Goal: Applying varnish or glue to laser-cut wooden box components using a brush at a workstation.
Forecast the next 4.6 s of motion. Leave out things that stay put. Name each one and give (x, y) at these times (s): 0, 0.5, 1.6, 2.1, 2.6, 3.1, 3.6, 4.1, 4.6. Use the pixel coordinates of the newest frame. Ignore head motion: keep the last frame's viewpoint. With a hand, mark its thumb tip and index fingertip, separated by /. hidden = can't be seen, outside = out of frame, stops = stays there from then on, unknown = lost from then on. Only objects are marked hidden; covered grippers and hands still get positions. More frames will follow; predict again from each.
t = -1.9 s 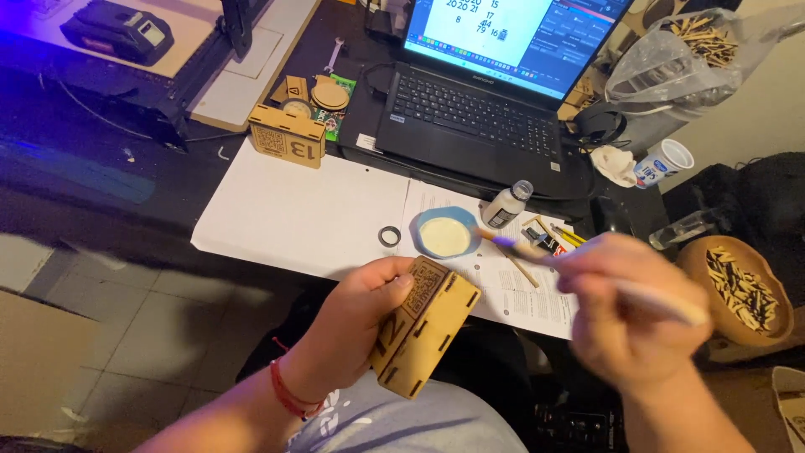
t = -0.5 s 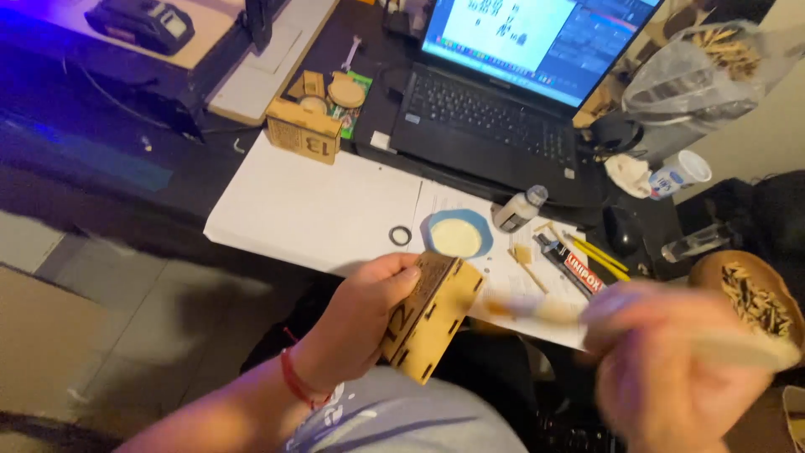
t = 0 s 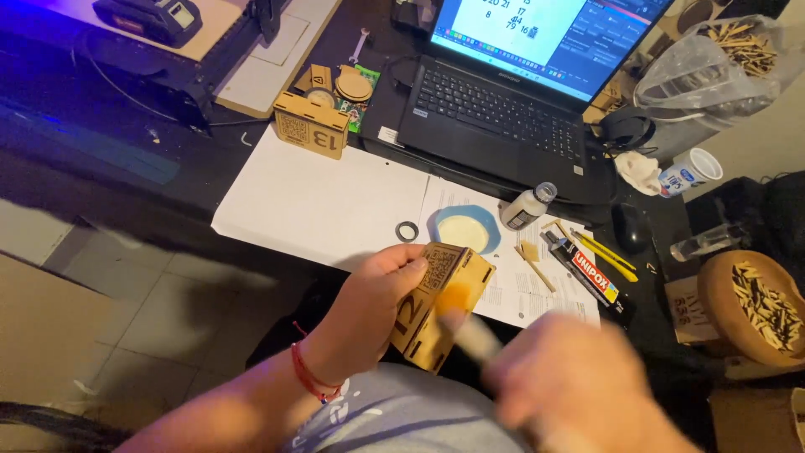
wooden holder engraved 12: (440, 307) (423, 271) (445, 295) (448, 301) (447, 305) (445, 312) (452, 325) (449, 335) (457, 355)
flat paintbrush with orange bristles: (497, 359) (558, 415) (645, 290) (644, 303) (628, 325) (632, 355) (654, 278) (610, 324) (630, 262)
left hand: (420, 262)/(446, 263) (404, 249)/(413, 237) (413, 315)/(446, 296) (415, 324)/(451, 305) (413, 326)/(450, 313) (410, 331)/(440, 325) (426, 346)/(447, 340) (428, 385)/(421, 383) (430, 401)/(429, 394)
right hand: (512, 415)/(521, 401) (570, 418)/(555, 413) (678, 277)/(657, 275) (669, 294)/(653, 297) (660, 317)/(638, 315) (662, 346)/(636, 338) (686, 265)/(667, 268) (621, 296)/(611, 308) (649, 240)/(636, 251)

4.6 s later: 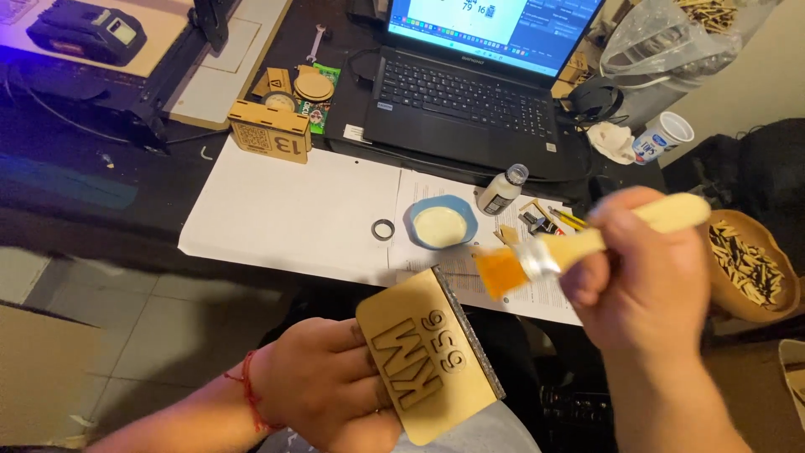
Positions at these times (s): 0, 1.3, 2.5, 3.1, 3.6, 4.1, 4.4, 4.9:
wooden holder engraved 12: (428, 355) (423, 368) (437, 390) (444, 395) (441, 392) (418, 338) (384, 260) (412, 253)
flat paintbrush with orange bristles: (591, 240) (619, 344) (604, 322) (600, 337) (619, 281) (688, 304) (583, 367) (542, 336)
left hand: (402, 406)/(404, 398) (401, 437)/(402, 412) (372, 386)/(419, 358) (369, 390)/(423, 376) (362, 397)/(421, 370) (396, 332)/(365, 323) (334, 248)/(378, 210) (366, 244)/(403, 212)
right hand: (607, 216)/(596, 228) (616, 320)/(606, 331) (606, 298)/(593, 309) (598, 336)/(581, 333) (619, 258)/(614, 270) (748, 327)/(726, 309) (622, 414)/(612, 385) (558, 401)/(556, 375)

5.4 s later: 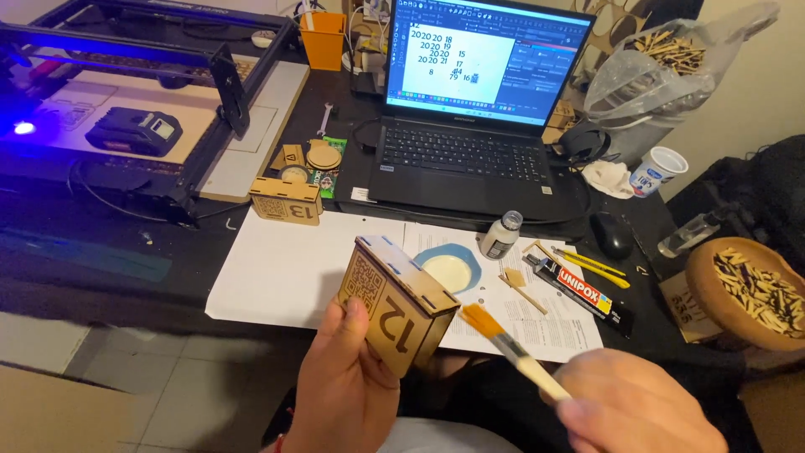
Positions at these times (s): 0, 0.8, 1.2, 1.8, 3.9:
wooden holder engraved 12: (398, 306) (435, 352) (434, 357) (436, 362) (284, 224)
flat paintbrush with orange bristles: (541, 377) (563, 390) (597, 288) (707, 241) hidden
left hand: (357, 301)/(390, 276) (404, 307)/(437, 281) (407, 314)/(443, 288) (412, 324)/(432, 305) (259, 236)/(263, 234)
right hand: (566, 434)/(555, 409) (573, 402)/(529, 402) (620, 289)/(568, 295) outside/(763, 238) unknown

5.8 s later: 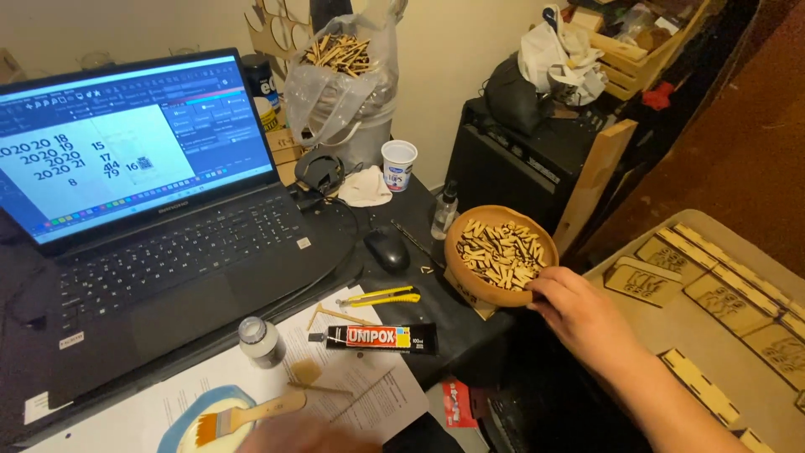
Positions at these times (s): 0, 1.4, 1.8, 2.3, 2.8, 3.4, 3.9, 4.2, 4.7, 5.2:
flat paintbrush with orange bristles: (252, 414) (252, 414) (252, 414) (252, 414) (252, 414) (252, 414) (255, 418) (248, 418) (215, 420) (223, 418)
wooden bowl of laser-cut pieces: (501, 254) (445, 217) stops
small clear spray bottle: (444, 211) (383, 185) (385, 193) (381, 198) stops
wooden holder engraved 15: (473, 297) (473, 297) (473, 297) (473, 297) (493, 326) outside outside outside outside outside
left hand: (364, 444)/(359, 447) (398, 185)/(381, 160) (401, 194)/(382, 162) (385, 217)/(357, 216) outside/(349, 427) outside outside outside outside outside
right hand: (532, 306)/(529, 287) (488, 237)/(488, 233) (482, 234)/(482, 234) (504, 293)/(521, 290) (522, 319)/(538, 347) outside (251, 441)/(259, 422) outside/(232, 433) outside/(179, 439) outside/(187, 450)

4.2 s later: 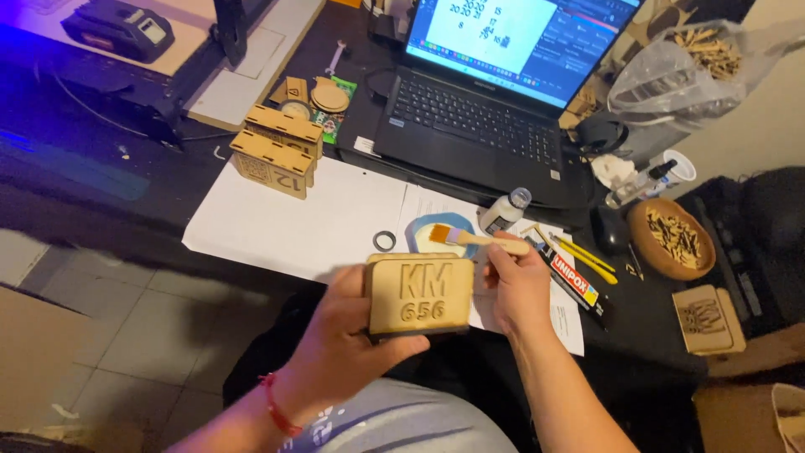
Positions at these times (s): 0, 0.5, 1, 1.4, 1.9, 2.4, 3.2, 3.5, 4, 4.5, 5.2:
flat paintbrush with orange bristles: (479, 240) (474, 222) (477, 226) (482, 222) (535, 228) (517, 282) (496, 279) (521, 284) (499, 278) (513, 268) (559, 258)
wooden holder engraved 15: (420, 296) (316, 242) (310, 238) (317, 241) (362, 263) (414, 288) (417, 284) (414, 279) (418, 284) (417, 287) (409, 298)
left hand: (423, 340)/(427, 302) (340, 272)/(300, 254) (318, 259)/(266, 217) (307, 265)/(333, 219) (384, 303)/(358, 233) (437, 331)/(406, 250) (441, 332)/(407, 247) (437, 333)/(404, 245) (447, 334)/(408, 250) (448, 330)/(411, 255) (432, 332)/(404, 259)
right hand: (492, 245)/(493, 235) (484, 215)/(483, 208) (475, 224)/(479, 218) (480, 217)/(478, 228) (550, 218)/(547, 224) (525, 268)/(519, 274) (504, 265)/(498, 271) (512, 274)/(500, 285) (506, 265)/(503, 270) (518, 258)/(512, 260) (571, 249)/(564, 250)

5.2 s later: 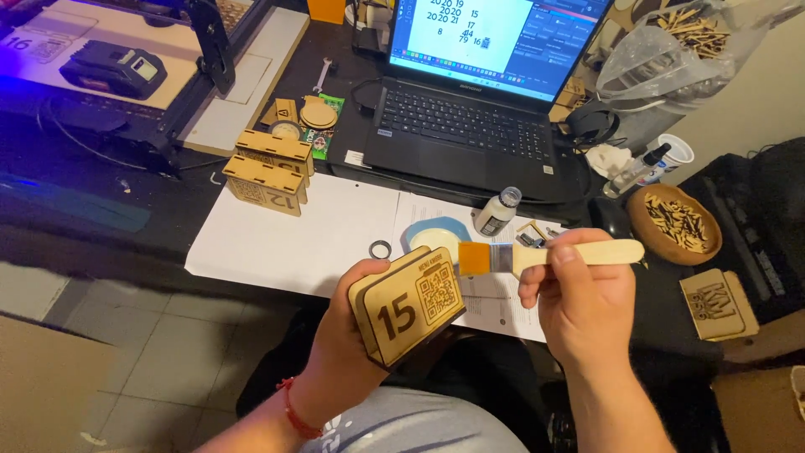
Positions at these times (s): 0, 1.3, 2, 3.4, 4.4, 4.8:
flat paintbrush with orange bristles: (550, 255) (521, 333) (522, 368) (502, 405) (503, 404) (479, 400)
wooden holder engraved 15: (406, 306) (402, 305) (401, 301) (399, 298) (399, 292) (396, 291)
left hand: (426, 339)/(393, 269) (426, 342)/(381, 273) (411, 331)/(382, 281) (410, 331)/(377, 268) (409, 336)/(384, 261) (407, 325)/(380, 260)
right hand: (556, 246)/(549, 248) (509, 333)/(494, 339) (522, 353)/(520, 364) (495, 395)/(487, 384) (503, 387)/(496, 394) (486, 397)/(477, 382)

